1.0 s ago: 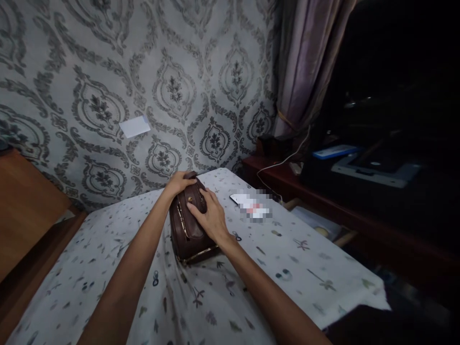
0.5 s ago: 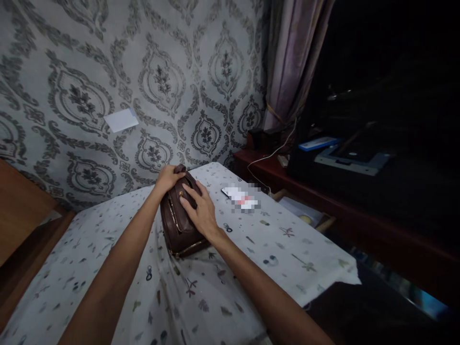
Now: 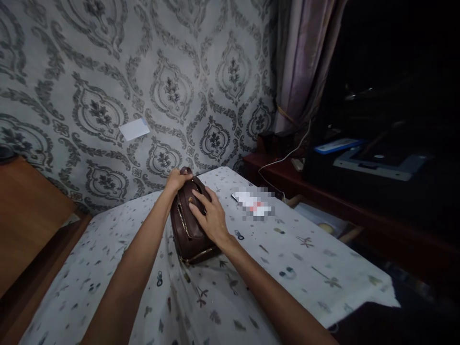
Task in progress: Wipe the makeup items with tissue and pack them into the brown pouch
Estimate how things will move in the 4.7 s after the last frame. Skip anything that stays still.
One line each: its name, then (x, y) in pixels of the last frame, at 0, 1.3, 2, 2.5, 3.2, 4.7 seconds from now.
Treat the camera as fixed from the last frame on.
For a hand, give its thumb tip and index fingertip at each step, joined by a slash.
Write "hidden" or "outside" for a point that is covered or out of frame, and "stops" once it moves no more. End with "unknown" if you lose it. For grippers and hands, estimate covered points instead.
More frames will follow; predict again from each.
right hand: (191, 204)/(192, 191) (190, 205)/(191, 192) (191, 205)/(191, 193) (191, 205)/(192, 194) (192, 205)/(188, 192) (178, 214)/(182, 195)

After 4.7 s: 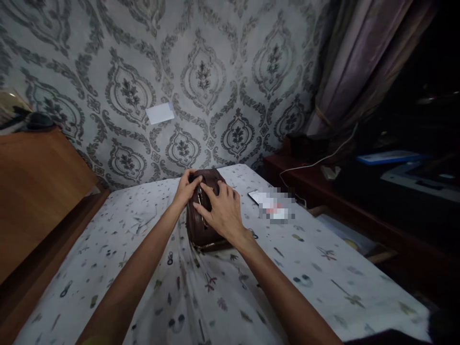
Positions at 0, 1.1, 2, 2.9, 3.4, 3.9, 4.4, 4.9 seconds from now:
left hand: (200, 177)/(197, 175) (203, 192)/(205, 189) (203, 183)/(203, 183) (194, 188)/(195, 179) (205, 196)/(200, 178) (197, 193)/(195, 179) (192, 188)/(191, 180) (193, 177)/(196, 174)
right hand: (197, 202)/(203, 184) (204, 197)/(207, 178) (205, 193)/(210, 178) (207, 199)/(208, 187) (207, 199)/(208, 188) (206, 205)/(206, 188) (203, 206)/(202, 191) (197, 208)/(202, 191)

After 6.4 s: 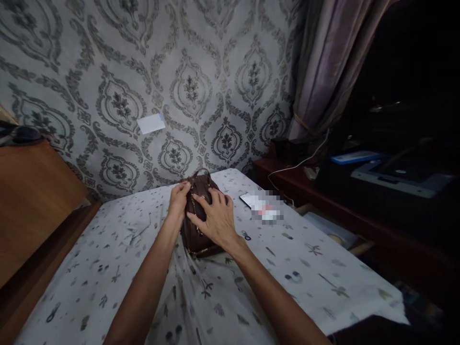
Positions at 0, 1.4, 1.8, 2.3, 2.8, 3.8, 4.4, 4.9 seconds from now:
left hand: (192, 182)/(190, 185) (213, 193)/(212, 183) stops
right hand: (190, 212)/(194, 196) (224, 193)/(216, 190) (228, 193)/(218, 189) (227, 193)/(218, 190) (223, 199)/(217, 191) (214, 204)/(216, 192) stops

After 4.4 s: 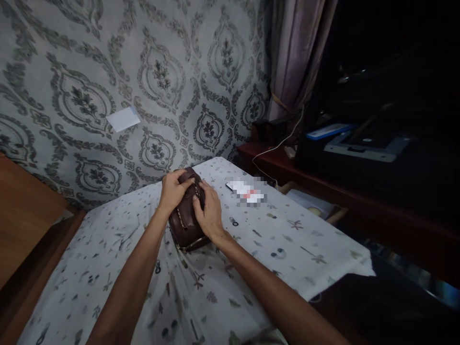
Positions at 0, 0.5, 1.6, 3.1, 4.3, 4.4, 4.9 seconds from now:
brown leather pouch: (187, 211) (187, 211) (187, 210) (177, 214) (180, 214) stops
left hand: (194, 179)/(191, 182) (195, 184)/(195, 183) (172, 182)/(174, 189) (175, 192)/(177, 187) (168, 188)/(174, 188) (168, 187)/(174, 190) (169, 191)/(174, 188)
right hand: (196, 197)/(197, 184) (195, 197)/(196, 184) (178, 203)/(198, 184) (182, 215)/(178, 183) (180, 201)/(179, 194) stops

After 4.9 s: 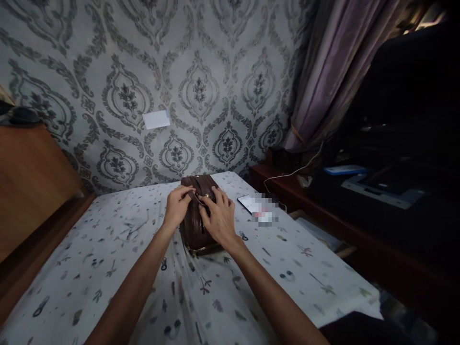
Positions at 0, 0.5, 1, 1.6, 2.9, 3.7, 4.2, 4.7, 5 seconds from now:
left hand: (193, 192)/(197, 190) (192, 186)/(197, 187) (194, 191)/(198, 189) (199, 201)/(203, 198) (200, 205)/(205, 200) (218, 190)/(217, 192) (218, 200)/(220, 194) unknown
right hand: (203, 205)/(199, 198) (201, 204)/(198, 197) (203, 204)/(200, 193) (208, 205)/(204, 188) (218, 207)/(224, 190) (218, 214)/(228, 197) (225, 212)/(227, 198) (227, 209)/(226, 197) (230, 207)/(225, 197)

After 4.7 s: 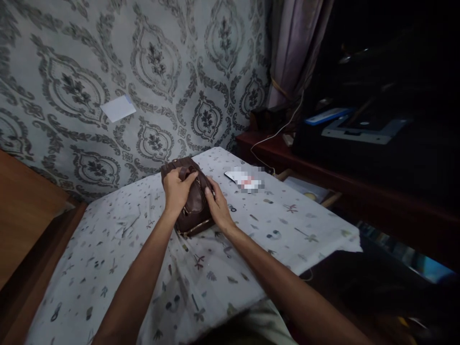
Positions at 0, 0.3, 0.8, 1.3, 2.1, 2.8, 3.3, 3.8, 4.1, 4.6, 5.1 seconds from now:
right hand: (206, 188)/(204, 177) (207, 186)/(204, 176) (208, 186)/(205, 176) (207, 186)/(203, 178) (208, 187)/(204, 177) (208, 186)/(203, 177) (207, 187)/(204, 177) (187, 207)/(207, 176) stops

